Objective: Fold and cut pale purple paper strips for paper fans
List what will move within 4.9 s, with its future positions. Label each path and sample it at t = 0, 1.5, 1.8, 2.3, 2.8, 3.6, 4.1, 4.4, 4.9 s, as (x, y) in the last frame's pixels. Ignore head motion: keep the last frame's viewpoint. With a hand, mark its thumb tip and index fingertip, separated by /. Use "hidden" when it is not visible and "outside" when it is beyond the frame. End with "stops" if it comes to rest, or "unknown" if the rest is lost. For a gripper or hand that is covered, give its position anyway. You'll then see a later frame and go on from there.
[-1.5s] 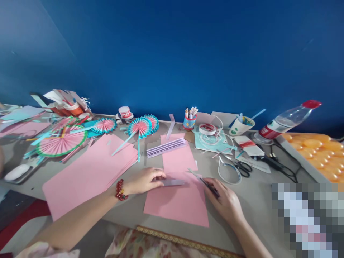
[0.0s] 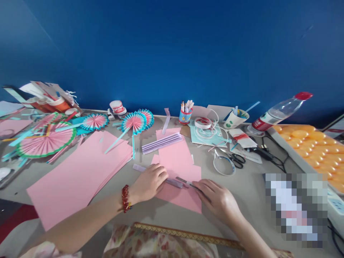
slim craft knife: (193, 187) (196, 192) (196, 192) (195, 193) (195, 193) (197, 195) stops
folded pale purple paper strip: (164, 178) hidden hidden (157, 177) stops
right hand: (200, 189)/(193, 184) (203, 194)/(193, 190) (203, 195)/(193, 191) (204, 196)/(193, 190) (204, 198)/(195, 192) (206, 200)/(197, 193) stops

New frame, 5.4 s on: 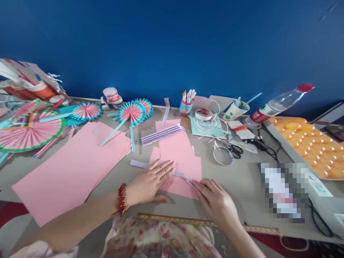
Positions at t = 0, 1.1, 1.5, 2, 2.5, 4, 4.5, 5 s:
slim craft knife: (193, 185) (192, 182) (190, 181) (191, 182) (184, 180) (180, 179) (179, 178) (178, 177)
right hand: (201, 188)/(192, 183) (198, 185)/(191, 179) (198, 185)/(190, 179) (199, 187)/(191, 180) (193, 184)/(184, 178) (189, 184)/(180, 181) unknown

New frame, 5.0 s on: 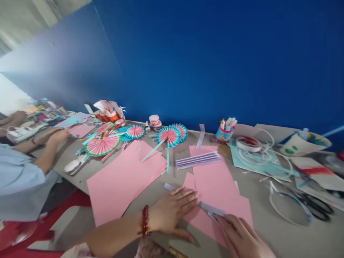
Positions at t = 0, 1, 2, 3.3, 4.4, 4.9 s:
slim craft knife: (216, 219) (210, 217) (205, 216) (195, 211) (189, 206) (187, 206)
left hand: (195, 245)/(200, 200) (190, 242)/(197, 201) (187, 243)/(192, 199) (181, 238)/(186, 194) (175, 233)/(179, 191) (174, 234)/(179, 192)
right hand: (233, 233)/(215, 220) (219, 227)/(210, 213) (214, 224)/(206, 213) (204, 220)/(198, 211) (197, 218)/(193, 208) (194, 217)/(191, 209)

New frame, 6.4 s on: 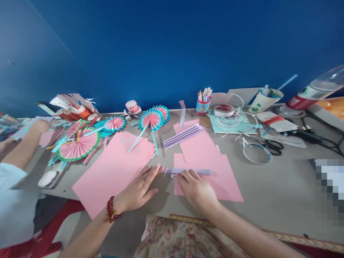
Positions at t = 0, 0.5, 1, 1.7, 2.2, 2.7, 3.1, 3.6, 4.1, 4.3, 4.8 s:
slim craft knife: (174, 176) (174, 178) (174, 176) (174, 176) (171, 176) (171, 178) (170, 177) (169, 177) (169, 177) (169, 181) (185, 192)
left hand: (157, 188)/(160, 167) (153, 176)/(162, 162) (159, 171)/(170, 173) (158, 171)/(169, 171) (157, 169)/(168, 172) (157, 170)/(169, 172) (157, 170)/(169, 172) (157, 169)/(168, 172) (157, 170)/(168, 172) (156, 169)/(168, 173) (160, 174)/(168, 170)
right hand: (184, 183)/(180, 180) (185, 181)/(181, 181) (186, 181)/(181, 182) (185, 182)/(179, 177) (182, 182)/(177, 178) (181, 182)/(175, 178) (181, 182)/(175, 180) (178, 183)/(173, 179) (179, 182)/(174, 180) (178, 184)/(174, 182) (195, 195)/(186, 190)

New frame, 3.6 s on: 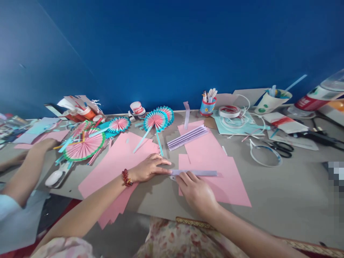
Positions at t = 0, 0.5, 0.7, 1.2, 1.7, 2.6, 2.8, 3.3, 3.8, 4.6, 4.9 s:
slim craft knife: (174, 178) (173, 179) (174, 183) (191, 194) (252, 177) stops
folded pale purple paper strip: (189, 173) (188, 172) (188, 172) (186, 172) (191, 172) (199, 174) (201, 178) (158, 186) (175, 180) (200, 172) (195, 172)
thin curled pale purple paper offcut: hidden hidden hidden hidden hidden hidden hidden (171, 197) (185, 183) (205, 164) (201, 148)
left hand: (161, 170)/(173, 174) (161, 171)/(173, 174) (161, 171)/(173, 174) (164, 175)/(173, 171) (169, 174)/(169, 172) (182, 179)/(183, 176) (185, 177)/(183, 178) (151, 182)/(154, 185) unknown
right hand: (183, 185)/(178, 181) (184, 184)/(179, 182) (183, 186)/(178, 183) (201, 198)/(191, 192) (227, 178)/(219, 170) (218, 175)/(216, 177) (220, 177)/(218, 179) (223, 176)/(220, 176) (224, 174)/(218, 172) (225, 175)/(215, 169) (225, 175)/(216, 168)

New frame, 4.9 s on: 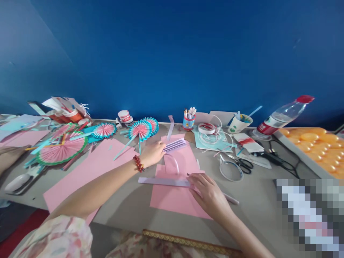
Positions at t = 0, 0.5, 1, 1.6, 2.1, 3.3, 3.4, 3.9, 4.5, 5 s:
slim craft knife: (213, 189) (212, 188) (210, 190) (207, 186) (212, 187) (212, 187) (212, 187) (212, 188) (209, 192) (203, 198)
folded pale purple paper strip: (168, 182) (173, 186) (163, 186) (146, 183) (112, 174) (63, 193) (97, 200) (165, 196) (165, 194) (166, 193)
small pink paper sheet: (181, 193) (181, 193) (181, 193) (181, 193) (172, 200) (160, 207) (161, 204) (164, 205) stops
left hand: (163, 151)/(165, 153) (159, 182)/(160, 183) (155, 175)/(159, 177) (147, 180)/(156, 180) (115, 164)/(124, 161) (60, 173)/(81, 167) (103, 179)/(121, 178) (161, 191)/(167, 198) (167, 194)/(168, 194) (166, 195)/(167, 198)
right hand: (193, 186)/(186, 179) (191, 184)/(186, 186) (186, 206)/(183, 205) (208, 188)/(203, 181) (193, 230)/(183, 208) (177, 232)/(166, 220) (173, 235)/(167, 218) (207, 188)/(200, 183) (214, 196)/(207, 188) (208, 199)/(199, 195)

